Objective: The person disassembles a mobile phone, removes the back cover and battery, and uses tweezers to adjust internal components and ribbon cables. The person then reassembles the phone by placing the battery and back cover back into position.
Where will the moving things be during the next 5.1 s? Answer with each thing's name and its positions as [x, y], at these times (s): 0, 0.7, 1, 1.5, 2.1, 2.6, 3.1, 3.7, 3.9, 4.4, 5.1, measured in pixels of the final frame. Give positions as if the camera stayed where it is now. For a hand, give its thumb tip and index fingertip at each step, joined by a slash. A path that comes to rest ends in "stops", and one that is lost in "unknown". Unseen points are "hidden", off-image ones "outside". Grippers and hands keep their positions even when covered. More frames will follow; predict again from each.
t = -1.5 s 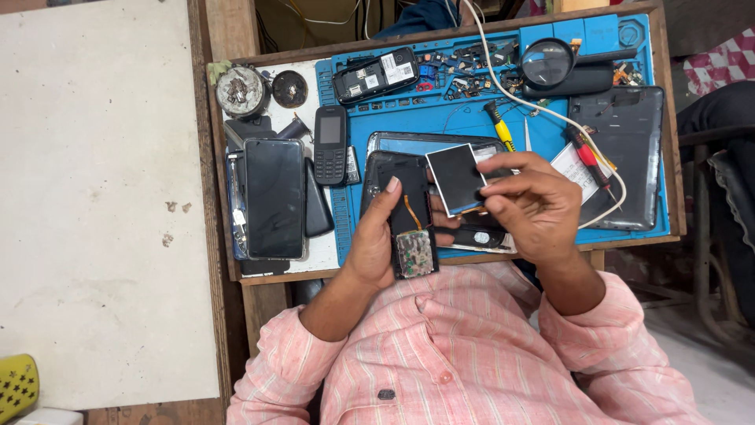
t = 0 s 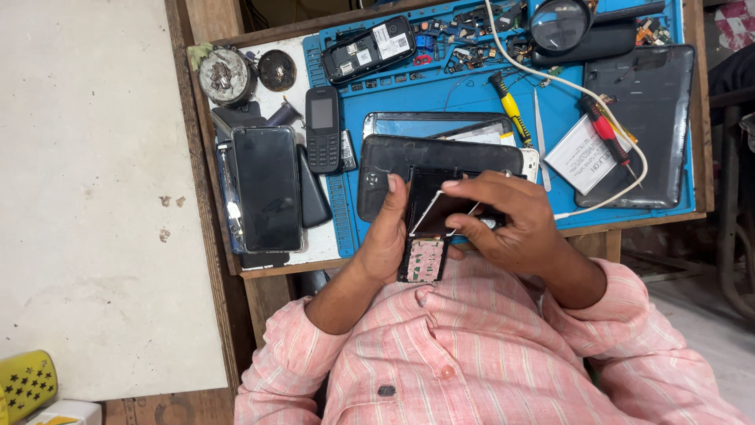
small white-edged LCD screen: [445, 215] [439, 236] [444, 220] [438, 207] [438, 211] [436, 207] [433, 203] [426, 205] [425, 205] [431, 212] [435, 193]
left hand: [387, 178]/[454, 183] [379, 174]/[457, 176] [387, 177]/[455, 181] [388, 179]/[457, 190] [386, 178]/[451, 181] [384, 176]/[452, 183] [417, 201]/[444, 179] [412, 204]/[453, 180] [412, 204]/[452, 181] [415, 214]/[459, 186] [426, 190]/[458, 165]
right hand: [448, 222]/[451, 188] [444, 243]/[454, 220] [449, 221]/[458, 188] [443, 212]/[445, 171] [451, 204]/[443, 175] [438, 214]/[443, 170] [432, 224]/[438, 172] [457, 202]/[455, 173] [456, 196]/[452, 171] [468, 197]/[459, 162] [471, 180]/[465, 146]

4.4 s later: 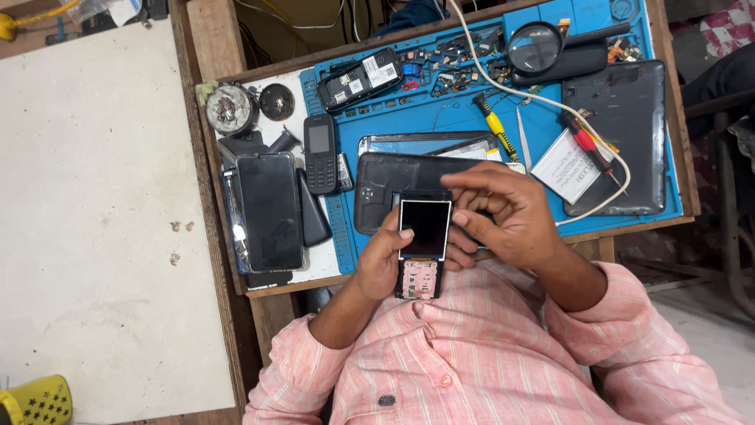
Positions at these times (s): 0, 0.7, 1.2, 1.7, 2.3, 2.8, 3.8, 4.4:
black keypad phone body with exposed circuit board: [422, 248] [428, 234] [415, 230] [409, 224] [395, 203] [453, 205] [435, 198] [433, 195]
small white-edged LCD screen: [423, 229] [427, 211] [415, 203] [405, 196] [377, 186] [435, 228] [431, 226] [432, 223]
left hand: [408, 231]/[450, 203] [418, 208]/[447, 184] [406, 200]/[428, 173] [398, 198]/[404, 159] [376, 198]/[364, 148] [442, 239]/[441, 201] [442, 229]/[428, 187] [444, 226]/[431, 184]
right hand: [457, 213]/[447, 181] [460, 197]/[453, 166] [461, 213]/[448, 206] [440, 226]/[425, 223] [427, 246]/[426, 176] [485, 172]/[498, 129] [457, 210]/[467, 197] [458, 213]/[466, 196]

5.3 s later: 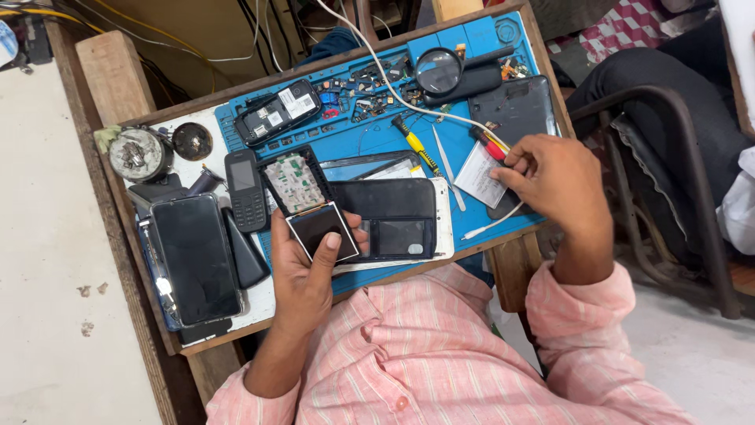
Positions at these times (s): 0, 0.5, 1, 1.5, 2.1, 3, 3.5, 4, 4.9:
black keypad phone body with exposed circuit board: [309, 204] [313, 201] [319, 209] [328, 205] [338, 214] [344, 214] stops
small white-edged LCD screen: [322, 234] [326, 230] [330, 237] [338, 233] [346, 239] [350, 240] stops
metal tweezers: [448, 168] [448, 168] [451, 154] [455, 139] [428, 215] [426, 223] [430, 217] [423, 224] [429, 214]
left hand: [336, 234]/[315, 202] [337, 227]/[319, 191] [341, 234]/[327, 201] [348, 231]/[334, 201] [357, 239]/[344, 209] [361, 239]/[350, 209] stops
right hand: [492, 175]/[510, 162] [432, 148]/[443, 140] [435, 140]/[444, 138] [467, 103]/[458, 90] [409, 210]/[401, 197] [397, 213]/[395, 206] [402, 212]/[402, 201] [398, 211]/[397, 204] [411, 210]/[417, 196]

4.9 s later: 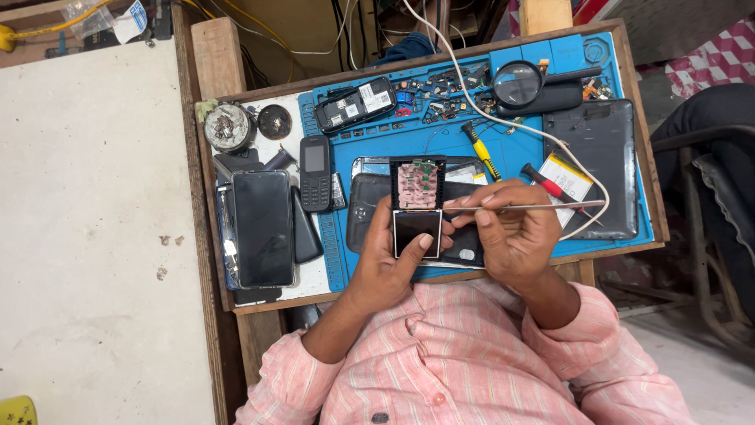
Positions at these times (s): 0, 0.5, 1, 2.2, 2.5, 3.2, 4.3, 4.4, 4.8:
black keypad phone body with exposed circuit board: [418, 207] [416, 206] [424, 210] [422, 210] [423, 209] [422, 209] [425, 211] [425, 212] [432, 248]
small white-edged LCD screen: [416, 234] [416, 233] [422, 235] [419, 236] [421, 236] [420, 235] [422, 238] [420, 241] [407, 248]
metal tweezers: [524, 208] [514, 221] [521, 209] [514, 216] [515, 217] [515, 226] [536, 213] [548, 209] [593, 170]
left hand: [427, 236]/[421, 199] [428, 234]/[421, 198] [432, 237]/[425, 200] [430, 236]/[424, 198] [431, 237]/[425, 198] [431, 237]/[424, 198] [433, 240]/[427, 198] [431, 243]/[428, 196] [406, 260]/[429, 216]
right hand: [483, 210]/[491, 198] [471, 217]/[480, 206] [471, 206]/[481, 201] [472, 213]/[480, 206] [469, 212]/[479, 207] [469, 215]/[480, 210] [489, 208]/[500, 201] [503, 205]/[513, 196] [556, 189]/[532, 171]

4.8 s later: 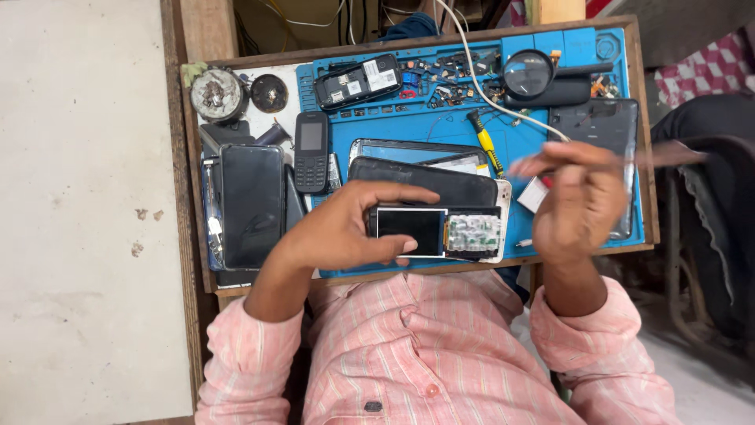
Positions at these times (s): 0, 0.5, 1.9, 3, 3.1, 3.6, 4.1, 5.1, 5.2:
black keypad phone body with exposed circuit board: [436, 233] [423, 184] [446, 184] stops
small white-edged LCD screen: [410, 231] [398, 167] [442, 157] stops
metal tweezers: [613, 162] [472, 171] [514, 225] [509, 226] [509, 225] [510, 219] [513, 219] [503, 222] [504, 222]
left hand: [409, 244]/[434, 200] [401, 175]/[399, 118] [454, 218]/[455, 171] [456, 216]/[458, 178] stops
right hand: [574, 179]/[547, 159] [470, 192]/[450, 194] [472, 213]/[472, 205] [463, 209]/[465, 201] [464, 211]/[465, 200] [466, 206]/[466, 195] [466, 206]/[467, 197] [460, 207]/[460, 200] [459, 209]/[460, 200]

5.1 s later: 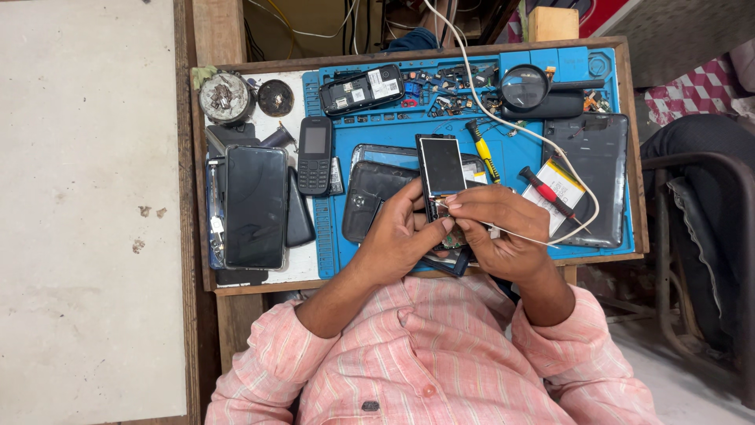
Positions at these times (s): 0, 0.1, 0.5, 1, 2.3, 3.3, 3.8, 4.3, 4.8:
black keypad phone body with exposed circuit board: [445, 191] [445, 192] [446, 195] [456, 204] stops
small white-edged LCD screen: [442, 166] [443, 167] [445, 168] [458, 180] stops
metal tweezers: [497, 227] [497, 227] [532, 214] [545, 207] [517, 231] [508, 235] [505, 239] [492, 256] [498, 255]
right hand: [455, 213]/[456, 205] [454, 214]/[456, 205] [497, 209]/[496, 196] [514, 199]/[509, 186] [472, 218]/[481, 216] [467, 221]/[473, 218] [462, 223]/[470, 219] [452, 237]/[464, 229] [459, 234]/[469, 228]

